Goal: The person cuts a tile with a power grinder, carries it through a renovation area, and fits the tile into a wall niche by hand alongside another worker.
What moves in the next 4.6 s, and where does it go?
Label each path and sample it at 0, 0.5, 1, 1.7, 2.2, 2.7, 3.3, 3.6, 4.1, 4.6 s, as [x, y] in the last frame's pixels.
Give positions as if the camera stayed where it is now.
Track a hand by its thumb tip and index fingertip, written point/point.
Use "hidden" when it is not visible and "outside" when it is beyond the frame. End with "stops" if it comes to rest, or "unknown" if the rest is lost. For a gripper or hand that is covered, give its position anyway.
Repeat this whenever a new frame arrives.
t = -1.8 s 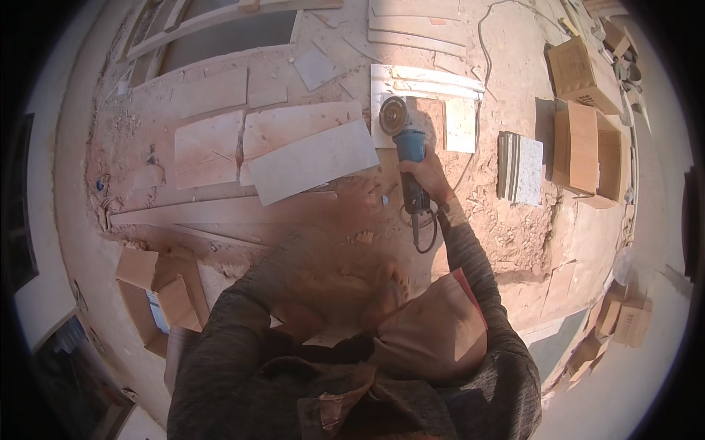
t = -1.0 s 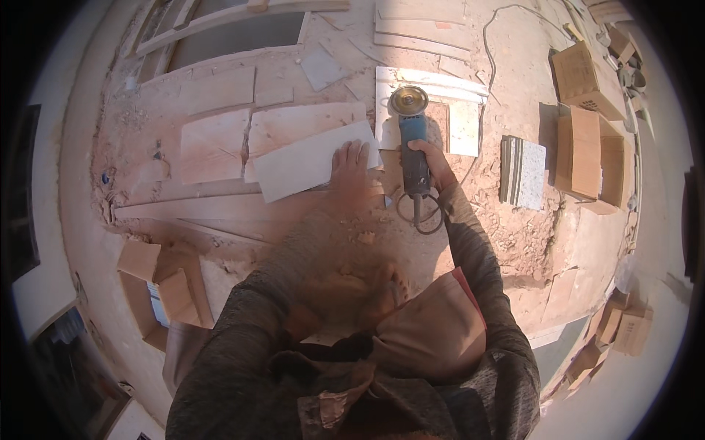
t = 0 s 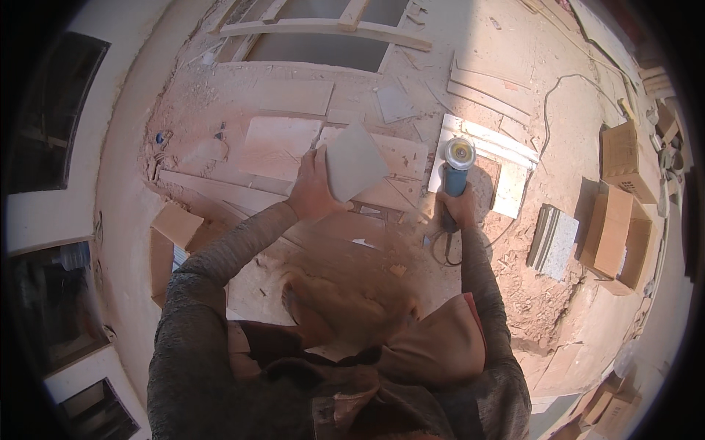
rectangular light grey tile: [352, 164] [259, 145] [105, 230] hidden hidden [21, 255] [26, 254] [28, 264] [34, 292] [40, 301]
left hand: [349, 205]/[322, 145] [274, 196]/[220, 152] [122, 277]/[87, 251] unknown
right hand: [439, 194]/[461, 183] [435, 196]/[461, 184] [510, 287]/[529, 263] [88, 143]/[117, 112] [66, 196]/[76, 180] [26, 228]/[32, 226] [23, 249]/[26, 249] [23, 260]/[25, 262] [31, 288]/[33, 290] [38, 298]/[39, 298]

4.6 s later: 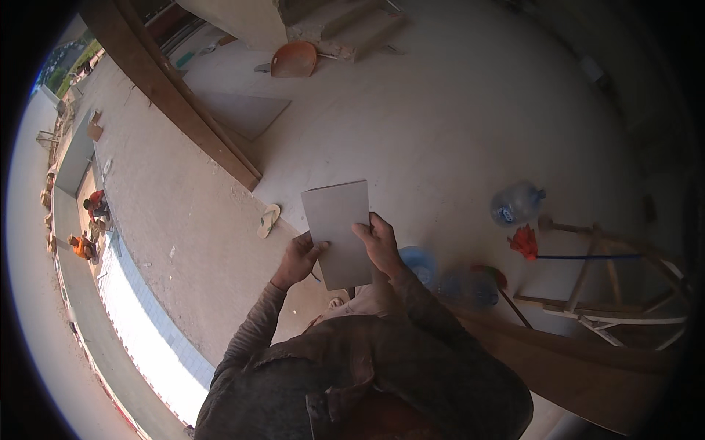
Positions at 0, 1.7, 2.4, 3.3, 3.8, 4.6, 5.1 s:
rectangular light grey tile: [340, 232] outside outside outside outside outside outside
left hand: [327, 243]/[331, 236] outside outside outside outside outside outside
right hand: [355, 225]/[351, 220] [471, 62]/[471, 62] [467, 36]/[468, 37] [445, 1]/[446, 2] outside outside outside

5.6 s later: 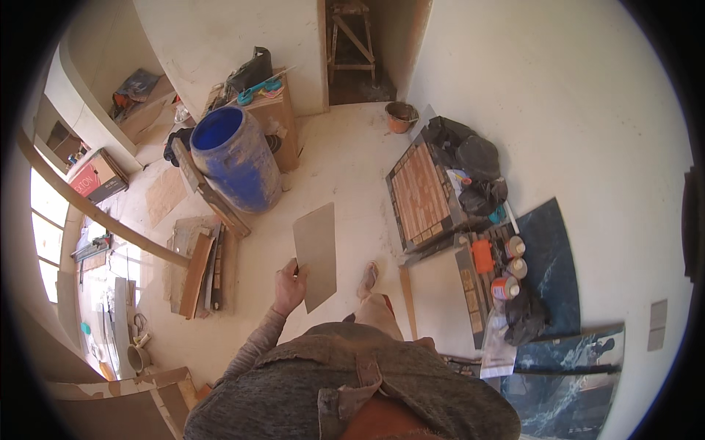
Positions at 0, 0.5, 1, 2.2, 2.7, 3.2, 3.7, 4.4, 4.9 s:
rectangular light grey tile: [317, 255] [340, 134] [347, 68] [347, 20] [332, 17] [308, 26] [292, 34] [260, 21] [245, 14]
left hand: [305, 267]/[303, 268] [337, 140]/[335, 141] [341, 69]/[338, 72] [344, 20]/[343, 22] [332, 18]/[330, 20] [312, 27]/[311, 29] [296, 33]/[294, 36] [265, 22]/[264, 24] [250, 15]/[248, 16]
right hand: [409, 343]/[413, 344] [415, 194]/[416, 197] [400, 148]/[401, 151] [381, 67]/[381, 67] [355, 37]/[355, 39] [313, 38]/[311, 40] [297, 34]/[294, 36] [269, 21]/[262, 21] [251, 18]/[247, 14]

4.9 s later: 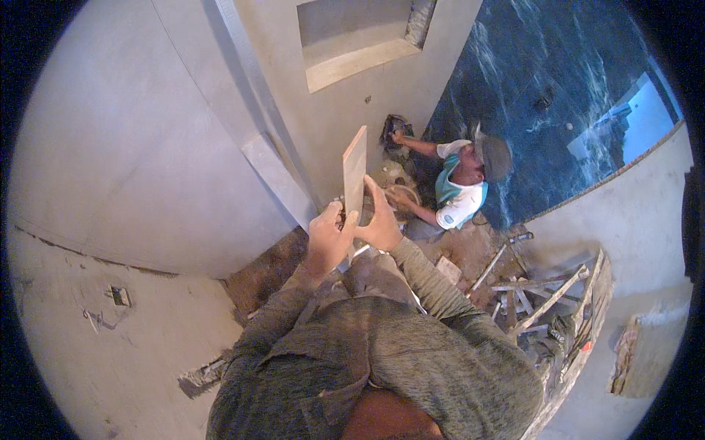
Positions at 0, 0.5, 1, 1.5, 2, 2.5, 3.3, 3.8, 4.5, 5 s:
rectangular light grey tile: [354, 179] [366, 92] [346, 45] [320, 44] [308, 43] [302, 46] [300, 47] [294, 48] [288, 51] [284, 52]
left hand: [354, 215]/[347, 207] [337, 173]/[330, 168] [328, 112]/[317, 110] [311, 58]/[297, 55] [305, 35]/[297, 37] [300, 34]/[295, 37] [298, 35]/[295, 38] [301, 35]/[297, 38] [292, 37]/[290, 40] [288, 39]/[284, 43]
right hand: [343, 228]/[368, 176] [363, 117]/[374, 80] [359, 66]/[354, 31] [329, 59]/[324, 27] [308, 65]/[305, 34] [297, 65]/[297, 38] [310, 85]/[305, 51] [305, 96]/[299, 60] [299, 95]/[290, 63] [298, 95]/[288, 64]

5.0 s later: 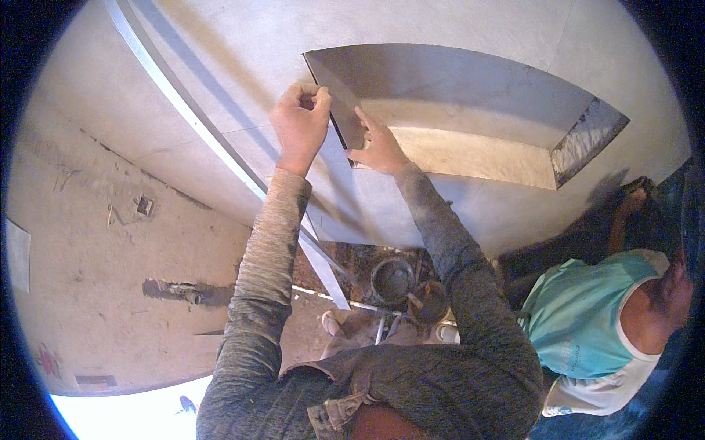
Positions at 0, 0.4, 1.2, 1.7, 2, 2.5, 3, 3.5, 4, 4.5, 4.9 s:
rectangular light grey tile: [339, 97] [338, 99] [343, 115] [350, 147] [351, 129] [355, 103] [358, 99] [349, 99] [346, 98] stops
left hand: [322, 90]/[317, 94] [322, 88]/[318, 90] [317, 83]/[303, 86] [321, 81]/[310, 79] [330, 84]/[324, 83] [346, 84]/[335, 87] [359, 89]/[350, 91] [348, 89]/[336, 93] [345, 90]/[333, 95] [342, 88]/[331, 95] [334, 84]/[327, 90]
right hand: [347, 155]/[360, 107] [346, 152]/[358, 109] [351, 162]/[363, 123] [353, 161]/[364, 120] [355, 162]/[369, 124] [360, 157]/[370, 129] [363, 160]/[370, 139] [358, 160]/[364, 139] stops

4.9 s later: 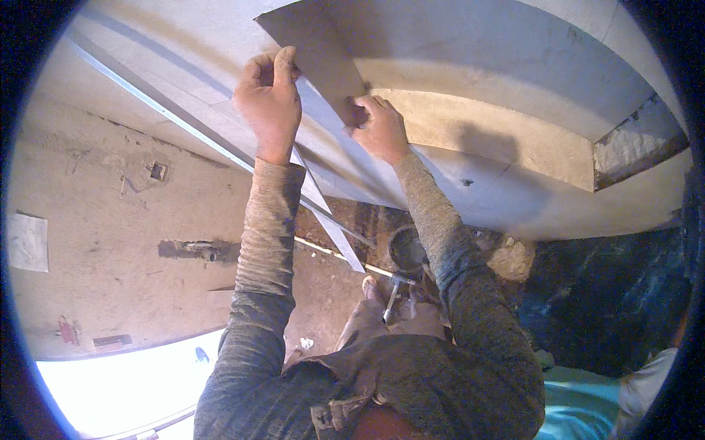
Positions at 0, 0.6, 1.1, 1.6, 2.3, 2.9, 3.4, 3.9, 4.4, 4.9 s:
rectangular light grey tile: [321, 60] [312, 59] [316, 57] [320, 62] [311, 65] [310, 59] [306, 58] [308, 63] [309, 62] [310, 57]
left hand: [292, 51]/[288, 59] [279, 52]/[273, 54] [273, 53]/[267, 57] [273, 51]/[270, 54] [279, 50]/[273, 55] [269, 53]/[266, 55] [266, 54]/[261, 55] [268, 51]/[261, 49] [262, 47]/[258, 47] [258, 48]/[254, 46]
right hand: [350, 128]/[355, 103] [340, 136]/[348, 110] [355, 128]/[362, 108] [393, 121]/[396, 109] [346, 135]/[353, 122] stops

